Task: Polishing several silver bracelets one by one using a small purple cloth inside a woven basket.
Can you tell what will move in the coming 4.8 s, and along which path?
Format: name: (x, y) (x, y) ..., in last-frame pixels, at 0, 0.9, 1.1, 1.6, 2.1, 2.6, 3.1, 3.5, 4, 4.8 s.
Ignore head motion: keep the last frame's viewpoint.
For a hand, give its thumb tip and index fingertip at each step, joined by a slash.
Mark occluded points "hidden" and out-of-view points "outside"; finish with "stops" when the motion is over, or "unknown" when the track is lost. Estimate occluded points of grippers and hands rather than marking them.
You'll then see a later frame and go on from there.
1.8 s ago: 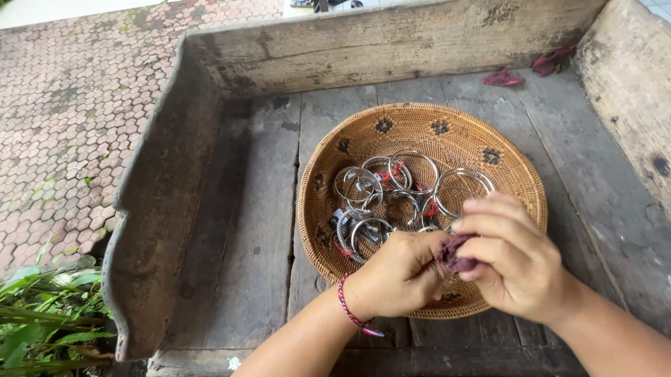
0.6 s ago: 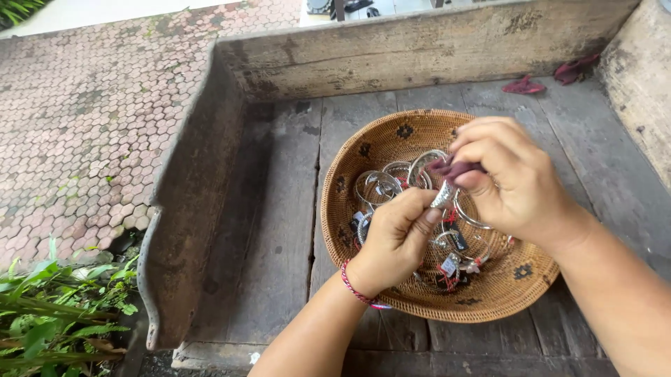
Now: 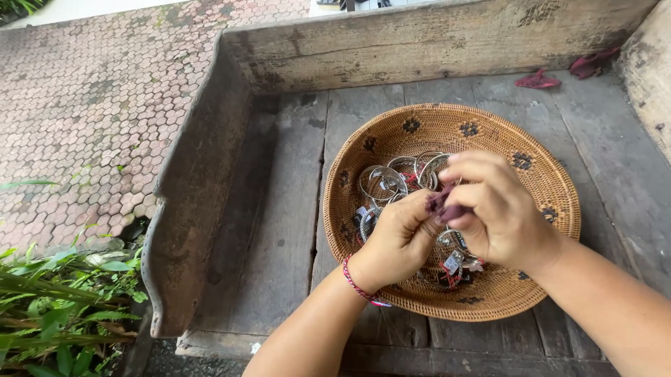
small purple polishing cloth: (446, 205) (466, 163) (444, 205) (466, 168) (451, 194) (452, 190) (474, 157) (458, 184) (463, 173) (470, 169)
engraved silver bangle: (442, 189) (436, 184) (433, 190) (435, 184) (434, 184) (433, 188) (451, 188) (445, 203) (448, 196) (447, 196)
right hand: (454, 224)/(452, 203) (475, 171)/(473, 159) (451, 222)/(453, 201) (476, 176)/(472, 161) (459, 212)/(456, 192) (466, 206)/(458, 186) (487, 162)/(469, 159) (473, 191)/(462, 182) (478, 181)/(469, 168) (483, 178)/(473, 163)

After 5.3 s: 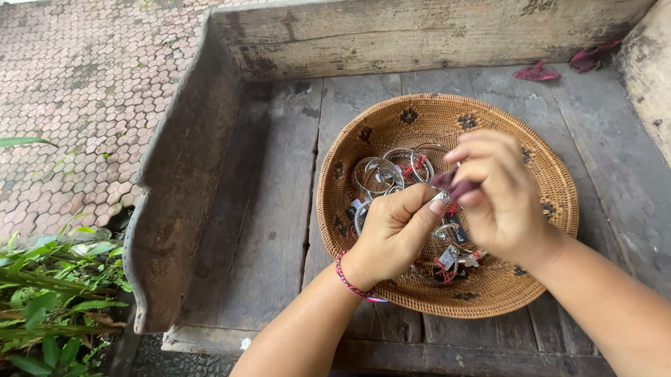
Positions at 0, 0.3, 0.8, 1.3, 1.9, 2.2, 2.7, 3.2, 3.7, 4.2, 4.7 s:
small purple polishing cloth: (453, 185) (466, 168) (472, 170) (464, 161) (440, 183) (440, 190) (436, 194) (430, 231) (426, 261) (432, 220) (437, 182)
engraved silver bangle: (440, 198) (445, 189) (444, 189) (452, 203) (458, 214) (448, 207) (452, 215) (451, 239) (452, 244) (457, 236) (447, 223)
left hand: (440, 203)/(425, 224) (438, 200)/(432, 221) (431, 197)/(431, 222) (431, 197)/(442, 179) (446, 204)/(451, 221) (425, 190)/(444, 172) (427, 194)/(443, 179) (422, 204)/(435, 205) (435, 215)/(442, 213) (464, 251)/(435, 223) (424, 191)/(426, 197)
right hand: (467, 201)/(457, 183) (479, 179)/(469, 166) (481, 182)/(473, 168) (480, 163)/(461, 164) (444, 196)/(456, 187) (443, 203)/(439, 188) (442, 211)/(443, 192) (429, 241)/(458, 243) (428, 265)/(426, 262) (459, 251)/(429, 255) (440, 204)/(434, 189)

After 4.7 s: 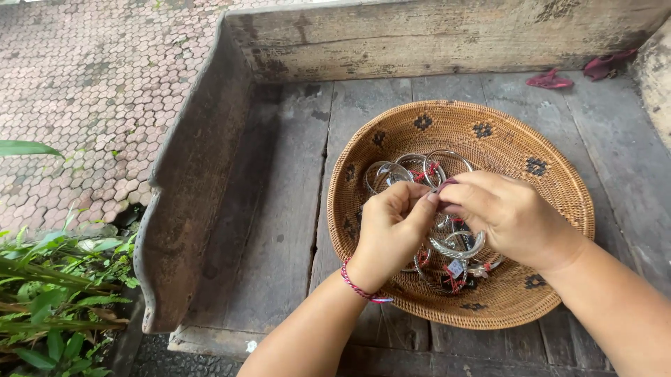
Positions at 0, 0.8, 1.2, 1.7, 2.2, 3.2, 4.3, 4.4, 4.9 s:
small purple polishing cloth: (448, 188) (463, 201) (455, 199) (451, 192) (449, 186) (490, 156) (472, 179) (468, 178) (485, 174)
engraved silver bangle: (457, 230) (455, 228) (450, 225) (441, 211) (442, 213) (452, 184) (473, 204) (468, 202) (441, 183)
left hand: (434, 197)/(436, 203) (443, 204)/(443, 208) (440, 204)/(441, 195) (442, 207)/(434, 205) (434, 201)/(433, 199) (438, 209)/(438, 228) (461, 231)/(459, 246) (454, 227)/(455, 244) (432, 214)/(438, 219)
right hand: (450, 210)/(445, 195) (449, 204)/(456, 200) (447, 204)/(449, 199) (448, 198)/(452, 181) (445, 193)/(438, 174) (487, 171)/(469, 174) (453, 177)/(457, 182) (452, 177)/(459, 183) (473, 188)/(455, 170)

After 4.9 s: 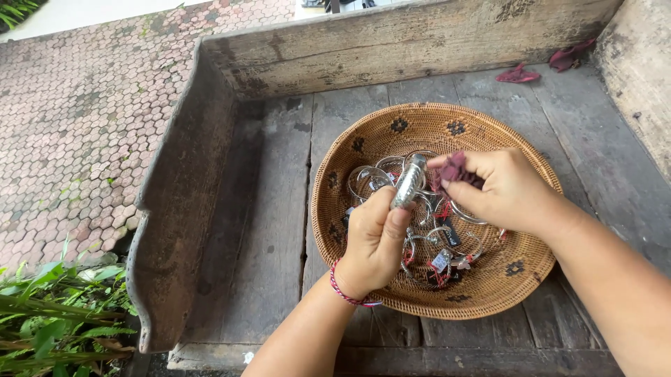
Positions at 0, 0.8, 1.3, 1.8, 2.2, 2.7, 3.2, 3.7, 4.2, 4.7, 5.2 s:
small purple polishing cloth: (457, 171) (455, 171) (452, 171) (436, 191) (454, 189) (455, 191) (433, 201) (427, 206) (414, 212) (412, 241) (408, 225)
engraved silver bangle: (409, 183) (419, 190) (442, 196) (436, 197) (440, 201) (429, 208) (428, 200) (419, 190) (429, 197) (428, 208) (424, 199)
left hand: (401, 213)/(411, 218) (408, 217)/(401, 233) (410, 216)/(412, 177) (445, 222)/(434, 177) (445, 232)/(435, 184) (423, 207)/(439, 217) (427, 230)/(427, 183) (416, 207)/(423, 182) (432, 232)/(423, 180) (425, 250)/(430, 188) (421, 230)/(429, 192)
right hand: (447, 185)/(429, 170) (442, 187)/(425, 145) (447, 171)/(442, 160) (430, 198)/(412, 181) (440, 186)/(440, 152) (439, 189)/(443, 163) (424, 210)/(435, 215) (428, 210)/(428, 200) (421, 213)/(422, 193) (423, 254)/(418, 239) (418, 237)/(410, 228)

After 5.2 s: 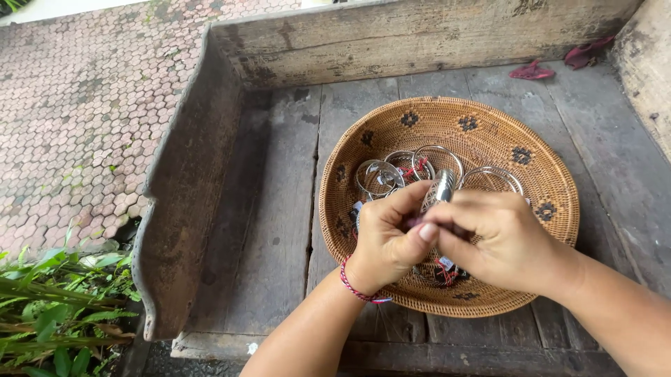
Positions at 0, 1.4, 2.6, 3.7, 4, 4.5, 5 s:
small purple polishing cloth: (419, 222) hidden (427, 191) (429, 195) (429, 195) (463, 181) hidden
engraved silver bangle: (437, 196) (433, 195) (439, 188) (433, 191) (439, 187) (407, 173) (371, 171)
left hand: (434, 227)/(441, 188) (431, 224)/(437, 188) (435, 206)/(439, 207) (426, 210)/(431, 186) (433, 209)/(436, 186) (412, 195)/(403, 164) (383, 185)/(352, 150)
right hand: (430, 235)/(421, 225) (428, 240)/(422, 235) (442, 192)/(449, 184) (423, 231)/(422, 238) (446, 198)/(447, 186) (466, 191)/(454, 191) (452, 213)/(396, 197)

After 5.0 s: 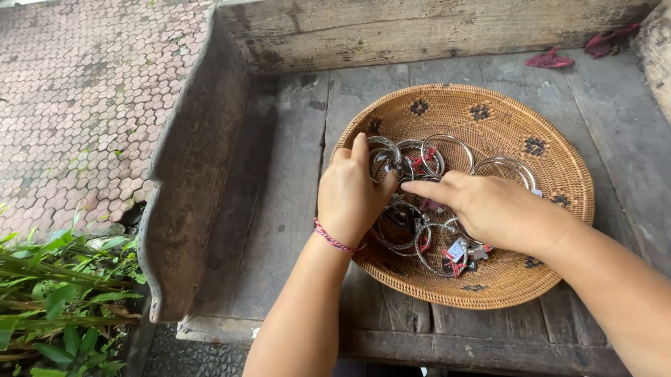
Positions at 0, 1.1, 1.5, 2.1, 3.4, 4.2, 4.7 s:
small purple polishing cloth: hidden (511, 126) (493, 158) (506, 162) (481, 220) (441, 291) (489, 221)
wide silver cuff bracelet: hidden (455, 170) (453, 173) (374, 160) stops
braided silver chain bracelet: hidden hidden hidden hidden (422, 158) (441, 177) (451, 189)
left hand: (394, 174)/(363, 137) (435, 192)/(441, 193) (435, 198)/(437, 197) (396, 213)/(406, 211) (384, 164)/(395, 170) (407, 187)/(411, 181) (425, 178)/(424, 195)
right hand: (464, 204)/(406, 187) (511, 131)/(494, 118) (500, 158)/(494, 147) (504, 165)/(499, 153) (481, 220)/(464, 220) (446, 281)/(428, 295) (490, 218)/(476, 212)

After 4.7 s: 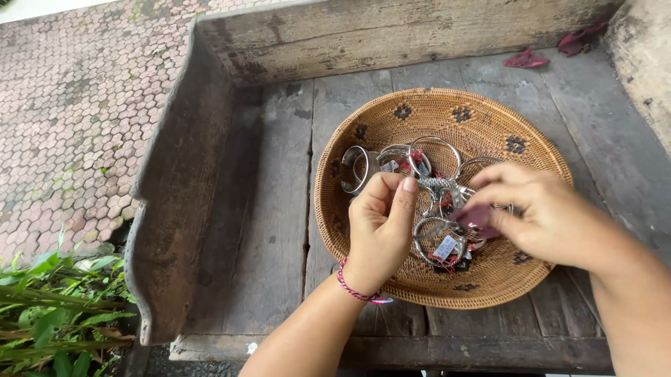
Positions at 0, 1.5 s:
small purple polishing cloth: (476, 220) (482, 203)
braided silver chain bracelet: (436, 191) (454, 210)
left hand: (410, 182)/(410, 198) (438, 208)/(438, 225)
right hand: (476, 216)/(463, 211) (474, 206)/(480, 193)

